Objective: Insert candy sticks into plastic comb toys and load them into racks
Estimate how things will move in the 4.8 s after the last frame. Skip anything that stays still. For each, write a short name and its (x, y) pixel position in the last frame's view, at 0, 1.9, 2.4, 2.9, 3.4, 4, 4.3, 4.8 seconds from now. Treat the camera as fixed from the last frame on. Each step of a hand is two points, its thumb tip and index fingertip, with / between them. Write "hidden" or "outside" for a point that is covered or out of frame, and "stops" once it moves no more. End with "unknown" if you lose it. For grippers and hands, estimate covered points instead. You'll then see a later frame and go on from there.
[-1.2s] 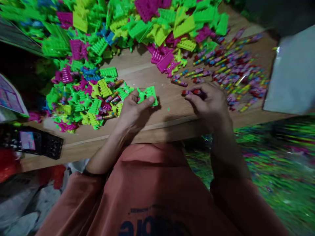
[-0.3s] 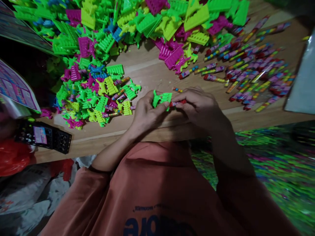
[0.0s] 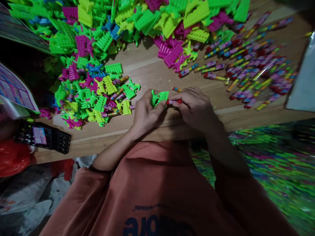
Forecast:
pink plastic comb toy: (174, 57) (174, 57) (175, 50) (172, 60) (167, 90) (164, 100) (160, 95) (139, 93)
red-capped candy stick: (188, 70) (188, 70) (188, 70) (189, 75) (181, 85) (178, 100) (175, 98) (157, 97)
red-capped candy stick: (178, 94) (185, 88) (201, 82) (212, 76) (195, 86) (194, 94) (192, 99) (182, 103)
left hand: (173, 99)/(160, 99) (102, 75)/(62, 48) (178, 65)/(164, 55) (179, 74)/(179, 47) (174, 90)/(167, 81) (181, 99)/(168, 93) (181, 95)/(163, 95) (153, 93)/(141, 90)
right hand: (172, 101)/(167, 104) (181, 91)/(181, 88) (190, 83)/(192, 73) (189, 79)/(193, 73) (178, 88)/(178, 81) (177, 97)/(172, 98) (174, 95)/(170, 97) (172, 97)/(168, 93)

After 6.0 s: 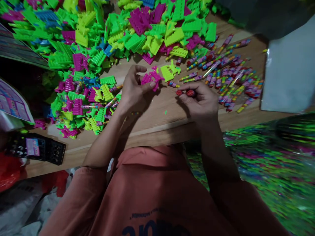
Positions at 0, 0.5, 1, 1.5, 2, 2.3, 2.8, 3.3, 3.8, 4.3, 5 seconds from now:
pink plastic comb toy: (152, 79) (157, 93) (159, 102) (157, 102) (154, 103) (150, 106) (121, 103) hidden hidden hidden hidden
yellow plastic comb toy: (170, 71) (170, 71) (170, 71) (170, 71) (170, 71) (170, 71) (170, 71) (170, 71) (163, 77) (152, 91) (151, 103)
red-capped candy stick: (180, 93) (169, 99) (169, 106) (169, 108) (166, 108) (160, 110) (142, 107) hidden hidden hidden hidden
red-capped candy stick: (190, 93) (180, 98) (185, 101) (185, 104) (181, 107) (170, 112) (174, 114) (189, 104) (176, 109) (166, 109) (163, 106)
red-capped candy stick: hidden hidden hidden hidden hidden (201, 106) (201, 106) (199, 105) (185, 109) (173, 109) (171, 106)
left hand: (159, 78)/(146, 70) (171, 97)/(156, 91) (172, 108)/(163, 102) (172, 109)/(160, 104) (172, 106)/(158, 105) (166, 109)/(151, 109) (135, 105)/(123, 103) (115, 85)/(105, 65) (165, 84)/(158, 79) (159, 95)/(147, 92) (164, 105)/(148, 100)
right hand: (177, 95)/(177, 90) (167, 100)/(165, 98) (169, 107)/(167, 105) (167, 109)/(167, 108) (163, 107)/(161, 108) (161, 109)/(156, 112) (169, 112)/(162, 111) (184, 105)/(185, 103) (172, 111)/(172, 107) (162, 110)/(160, 107) (160, 108)/(157, 107)

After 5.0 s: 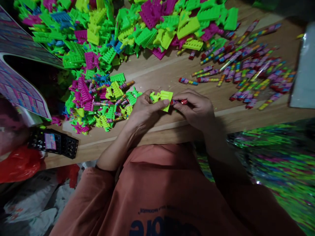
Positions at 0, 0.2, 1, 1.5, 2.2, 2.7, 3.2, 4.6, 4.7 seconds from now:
yellow plastic comb toy: (162, 99) (161, 98) (159, 101) (160, 104) (147, 102) (140, 101) (155, 97) (84, 114) (84, 114)
red-capped candy stick: (174, 102) (174, 102) (174, 99) (173, 105) (171, 103) (182, 81) (169, 97) (95, 111) (95, 111)
red-capped candy stick: (184, 102) (181, 103) (187, 100) (186, 105) (178, 106) (191, 86) (180, 95) (104, 170) (106, 167)
red-capped candy stick: (188, 81) (188, 81) (188, 81) (188, 81) (188, 81) (189, 89) (189, 99) hidden hidden
left hand: (178, 100)/(159, 96) (178, 99)/(158, 97) (168, 94)/(157, 99) (177, 107)/(161, 101) unknown
right hand: (171, 104)/(168, 104) (172, 103)/(166, 104) (171, 102)/(170, 98) (170, 106)/(167, 104) (170, 105)/(164, 103) (180, 82)/(180, 82) (167, 99)/(166, 94) (106, 179)/(99, 178) (109, 173)/(101, 173)

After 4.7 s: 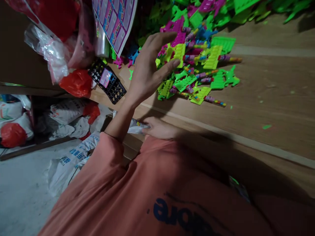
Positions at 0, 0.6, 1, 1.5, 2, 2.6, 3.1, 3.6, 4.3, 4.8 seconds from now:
yellow plastic comb toy: hidden hidden hidden outside (295, 57) outside outside (292, 89) (241, 58) hidden
red-capped candy stick: (143, 125) outside outside outside outside outside outside outside (283, 55) (283, 55)
left hand: (185, 59)/(181, 38) (281, 29)/(299, 9) outside (308, 52)/outside outside/(313, 46) outside outside outside (297, 14)/(277, 9) (266, 47)/(295, 15)
right hand: (140, 131)/(133, 127) outside outside outside outside outside outside outside outside outside

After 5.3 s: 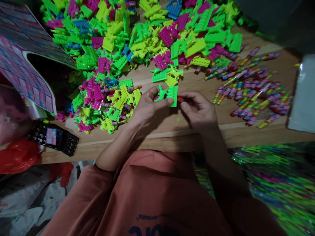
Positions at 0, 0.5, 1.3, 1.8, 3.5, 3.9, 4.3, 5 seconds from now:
green plastic comb toy: (168, 96) (172, 105) (172, 105) (141, 99) hidden hidden hidden hidden
green plastic comb toy: (159, 75) (159, 75) (159, 75) (159, 75) hidden (167, 95) (174, 96) (147, 93)
red-capped candy stick: (181, 100) (183, 107) (179, 110) (150, 111) hidden hidden hidden hidden
red-capped candy stick: hidden hidden hidden hidden (182, 99) (181, 98) (185, 101) (165, 101)
left hand: (181, 102)/(169, 90) (186, 106)/(173, 102) (187, 106)/(172, 104) (148, 106)/(137, 92) unknown
right hand: (179, 103)/(176, 96) (181, 107)/(174, 105) (180, 108)/(171, 107) (198, 101)/(193, 97) (182, 100)/(177, 98) (181, 99)/(176, 98) (185, 101)/(177, 100) (193, 104)/(189, 96)

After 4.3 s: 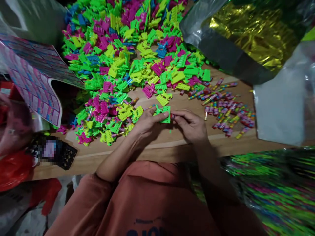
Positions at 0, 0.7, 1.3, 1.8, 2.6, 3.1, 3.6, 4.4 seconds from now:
green plastic comb toy: (163, 113) (142, 110) hidden hidden hidden hidden hidden hidden
yellow plastic comb toy: (164, 98) (164, 98) (169, 98) (169, 103) (169, 116) (154, 113) hidden hidden
pink plastic comb toy: (149, 90) (149, 90) (149, 90) (149, 90) (149, 90) (149, 90) (148, 90) (160, 97)
red-capped candy stick: (173, 117) (157, 117) hidden hidden hidden hidden hidden hidden
red-capped candy stick: hidden hidden (204, 112) (174, 114) (178, 120) (166, 122) hidden hidden
left hand: (176, 114)/(166, 111) (154, 114)/(144, 110) (167, 107)/(169, 93) unknown
right hand: (173, 117)/(167, 116) (180, 119)/(177, 113) (200, 116)/(200, 110) (175, 117)/(171, 111) (175, 119)/(173, 118) (181, 119)/(176, 116) (204, 112)/(200, 112) (173, 112)/(171, 106)

